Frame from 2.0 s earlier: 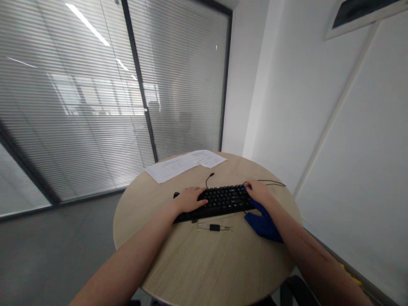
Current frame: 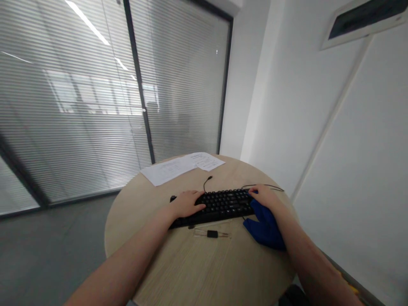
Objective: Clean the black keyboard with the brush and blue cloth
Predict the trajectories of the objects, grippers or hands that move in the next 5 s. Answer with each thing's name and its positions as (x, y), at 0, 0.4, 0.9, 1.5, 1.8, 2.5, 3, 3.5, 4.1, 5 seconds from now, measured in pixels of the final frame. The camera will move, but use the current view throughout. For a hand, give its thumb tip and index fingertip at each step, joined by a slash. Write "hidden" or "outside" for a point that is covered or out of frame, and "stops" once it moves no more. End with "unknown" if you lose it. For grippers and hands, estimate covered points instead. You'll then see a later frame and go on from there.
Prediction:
right hand: (250, 192)/(249, 194) (249, 192)/(248, 194) (249, 192)/(248, 194) (252, 190)/(251, 192) (256, 186)/(254, 186) (255, 191)/(253, 184) stops

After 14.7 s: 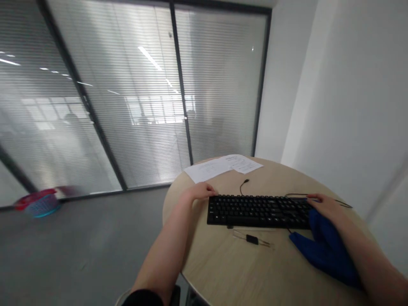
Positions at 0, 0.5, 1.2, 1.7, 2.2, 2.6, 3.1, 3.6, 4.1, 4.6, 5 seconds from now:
blue cloth: hidden (322, 239) (331, 242) (245, 211) (276, 217) (279, 219) (279, 219) (281, 219) (282, 220) (281, 219) (248, 214)

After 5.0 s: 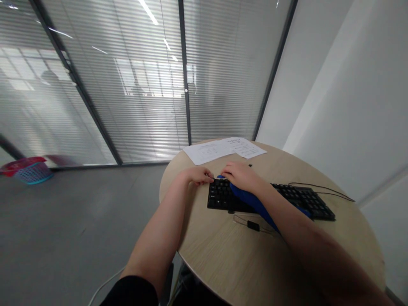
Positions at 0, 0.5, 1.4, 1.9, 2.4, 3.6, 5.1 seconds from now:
blue cloth: (250, 201) (277, 207) (276, 208) (278, 207) (267, 202) (272, 212) (271, 212)
left hand: (214, 183)/(212, 183) (218, 178)/(214, 181) (219, 172)/(213, 178) (228, 168)/(221, 175) (228, 165)/(220, 174) (229, 169)/(222, 176) (229, 169)/(221, 176)
right hand: (222, 175)/(222, 178) (247, 173)/(250, 177) (257, 182)/(251, 182) (248, 178)/(244, 178) (252, 182)/(249, 184) stops

